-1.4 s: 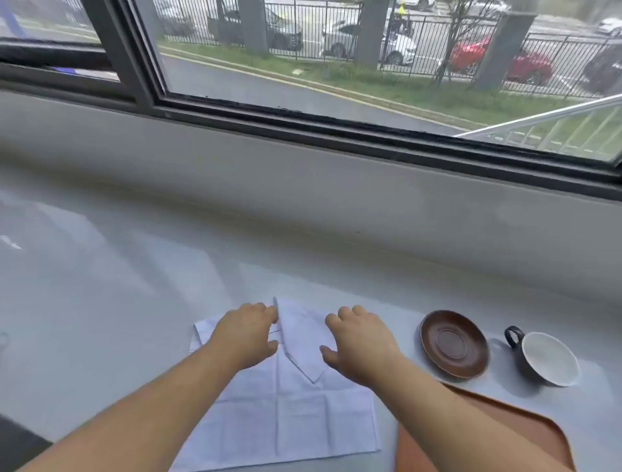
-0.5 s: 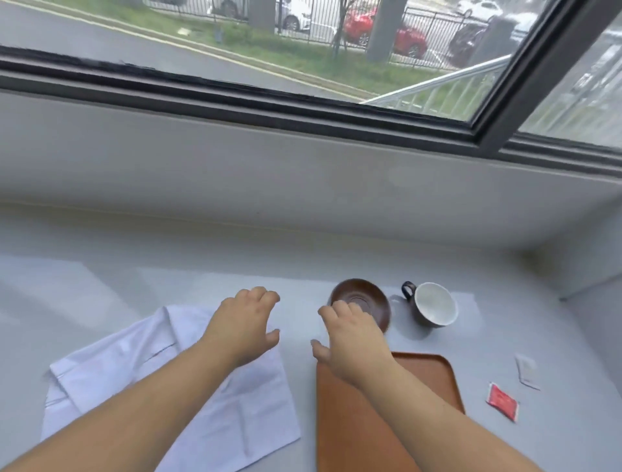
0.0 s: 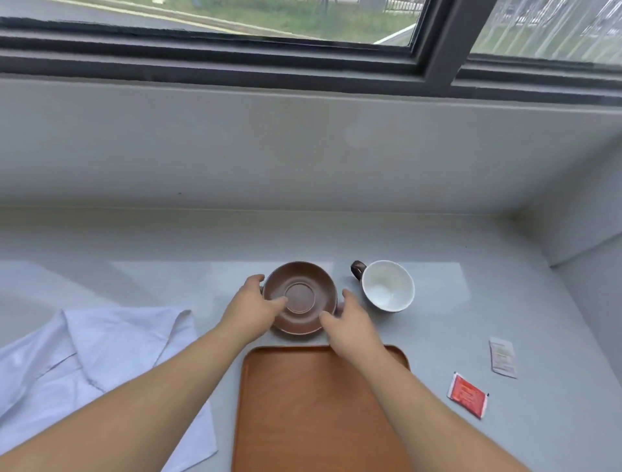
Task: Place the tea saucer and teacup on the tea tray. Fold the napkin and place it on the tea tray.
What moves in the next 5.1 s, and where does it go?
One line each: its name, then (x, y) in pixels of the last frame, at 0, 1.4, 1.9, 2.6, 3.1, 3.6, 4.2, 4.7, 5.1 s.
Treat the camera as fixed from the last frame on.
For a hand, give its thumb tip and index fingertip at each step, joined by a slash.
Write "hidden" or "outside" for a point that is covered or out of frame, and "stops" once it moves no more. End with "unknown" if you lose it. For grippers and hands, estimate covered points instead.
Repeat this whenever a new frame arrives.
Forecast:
brown saucer: (300, 298) (327, 414) (322, 407) stops
brown teacup with white interior: (387, 286) (387, 286) (387, 286) (357, 331) (329, 413) (331, 415) (331, 414) (337, 401) (337, 401)
left hand: (284, 298)/(260, 275) (305, 400)/(273, 402) (353, 285)/(350, 253) (323, 332)/(314, 334) (287, 420)/(275, 425) (290, 423)/(278, 428) (289, 425)/(278, 428) (189, 407)/(192, 383) outside
right hand: (325, 313)/(338, 297) (358, 394)/(369, 395) (410, 300)/(417, 296) (388, 338)/(376, 326) (359, 411)/(352, 397) (361, 413)/(353, 397) (360, 412)/(356, 400) (206, 395)/(215, 373) (80, 402)/(96, 377)

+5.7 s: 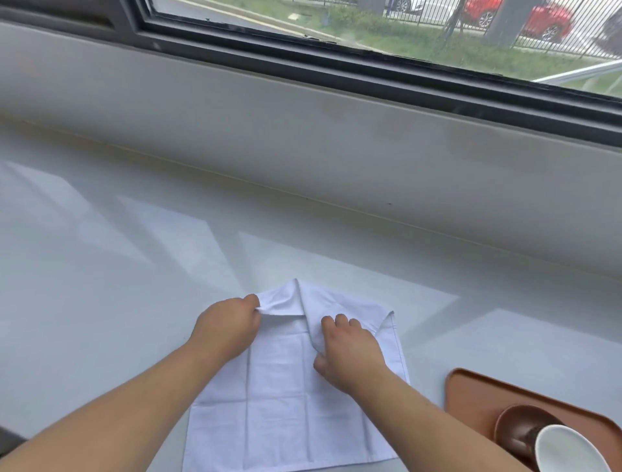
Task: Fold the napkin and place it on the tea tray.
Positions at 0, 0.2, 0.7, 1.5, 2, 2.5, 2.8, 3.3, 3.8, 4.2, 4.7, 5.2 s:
white cloth napkin: (292, 380) (293, 381) (305, 366) (407, 151) (356, 437) (320, 380) (322, 410) (323, 374) (326, 365) (326, 365) (325, 365) (325, 357)
left hand: (250, 308)/(250, 311) (250, 294)/(248, 302) (241, 268)/(238, 270) (229, 40)/(247, 44) (191, 456)/(225, 442) (211, 434)/(191, 458) (224, 408)/(207, 427) (247, 324)/(237, 335) (254, 300)/(245, 308) (248, 316)/(247, 300) (252, 428)/(260, 371) (233, 399)/(250, 375)
right hand: (331, 353)/(332, 335) (351, 347)/(334, 327) (377, 312)/(379, 302) outside outside outside (433, 431)/(432, 434) (416, 334)/(417, 340) (417, 319)/(417, 324) (428, 342)/(427, 319) (417, 444)/(411, 418) (432, 388)/(428, 390)

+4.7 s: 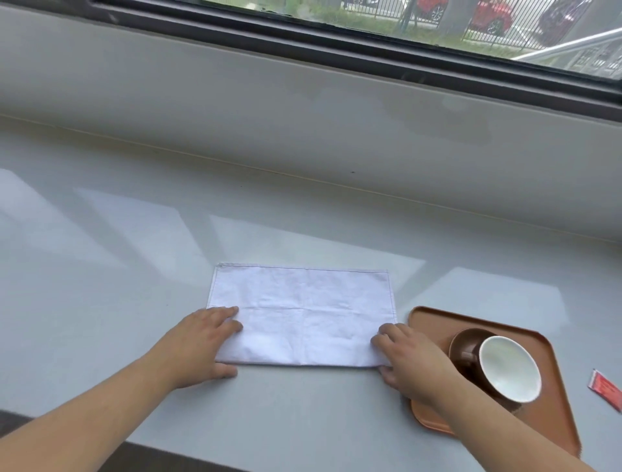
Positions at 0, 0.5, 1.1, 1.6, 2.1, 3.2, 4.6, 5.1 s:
white cloth napkin: (302, 316) (301, 307) (302, 289) (299, 283) (298, 285) (295, 274) (333, 363) (332, 316)
left hand: (238, 371)/(242, 326) (218, 348)/(233, 329) (229, 275)/(224, 279) (230, 259)/(223, 261) (222, 272)/(215, 269) (223, 292)/(214, 282) (282, 386)/(314, 353) (309, 369)/(317, 352)
right hand: (385, 367)/(379, 349) (394, 317)/(391, 320) (388, 278)/(384, 279) (384, 267)/(385, 268) (333, 298)/(337, 283) (331, 296)/(324, 288) (358, 434)/(324, 415) (352, 328)/(336, 317)

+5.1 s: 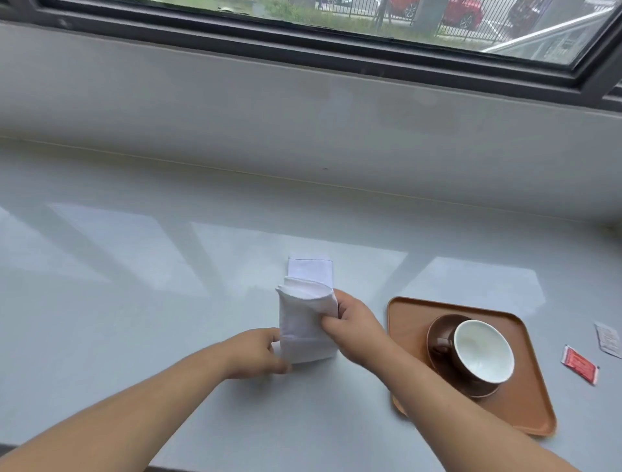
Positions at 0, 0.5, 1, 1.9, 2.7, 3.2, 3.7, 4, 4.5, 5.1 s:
white cloth napkin: (307, 313) (309, 298) (309, 303) (301, 335) (298, 312) (299, 303) (299, 303) (319, 291) (395, 340) (414, 367)
left hand: (288, 368)/(295, 350) (295, 340)/(292, 348) (294, 339)/(283, 348) (290, 358)/(284, 365) (282, 318)/(273, 338) (286, 302)/(269, 321) (291, 307)/(289, 273) (317, 296)/(309, 292) (375, 348)/(361, 354) (397, 377)/(380, 380)
right hand: (327, 323)/(310, 313) (324, 272)/(315, 264) (329, 269)/(336, 254) (325, 372)/(312, 356) (312, 303)/(317, 308) (313, 286)/(323, 293) (317, 300)/(323, 299) (334, 287)/(332, 275) (406, 318)/(401, 314) (421, 337)/(418, 338)

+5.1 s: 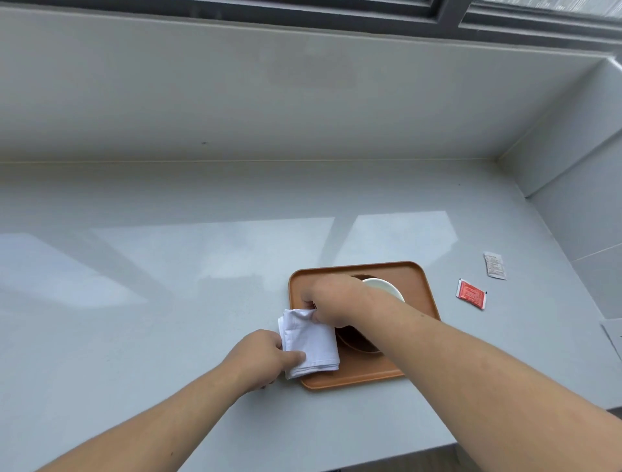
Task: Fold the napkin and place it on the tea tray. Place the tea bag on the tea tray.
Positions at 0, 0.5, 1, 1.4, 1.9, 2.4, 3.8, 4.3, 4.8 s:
white cloth napkin: (310, 343) (314, 348) (325, 349) (327, 351) (327, 351) (325, 344) stops
red tea bag packet: (471, 294) (471, 294) (471, 294) (471, 294) (471, 294) (471, 294) (473, 284) (424, 259) (400, 257)
white and brown tea bag packet: (495, 266) (495, 266) (495, 266) (495, 266) (495, 266) (495, 266) (492, 260) (448, 251) (423, 263)
left hand: (298, 356)/(281, 363) (304, 360)/(277, 366) (316, 360)/(283, 370) (317, 363)/(284, 370) (318, 363)/(286, 370) (348, 272)/(344, 280) (478, 282)/(475, 280) (438, 240)/(420, 252) (396, 244)/(405, 242)
right hand: (319, 308)/(318, 309) (324, 311)/(323, 313) (310, 319)/(329, 315) (301, 318)/(323, 315) (301, 318)/(324, 315) (398, 261)/(398, 265) (511, 265)/(504, 263) (459, 251)/(454, 249) (434, 263)/(429, 260)

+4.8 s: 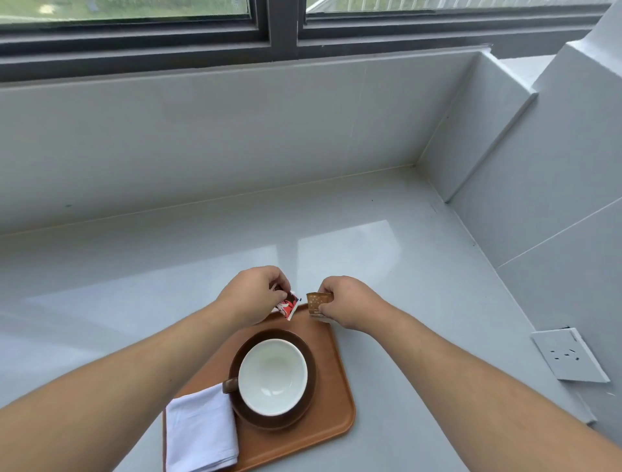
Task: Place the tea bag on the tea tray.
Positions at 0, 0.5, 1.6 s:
red tea bag packet: (287, 305) (292, 313) (290, 321)
white and brown tea bag packet: (320, 305) (316, 309) (312, 320)
left hand: (280, 291)/(286, 289) (295, 299)/(296, 294) (291, 320)/(278, 304)
right hand: (327, 305)/(322, 302) (322, 307)/(318, 300) (310, 315)/(321, 300)

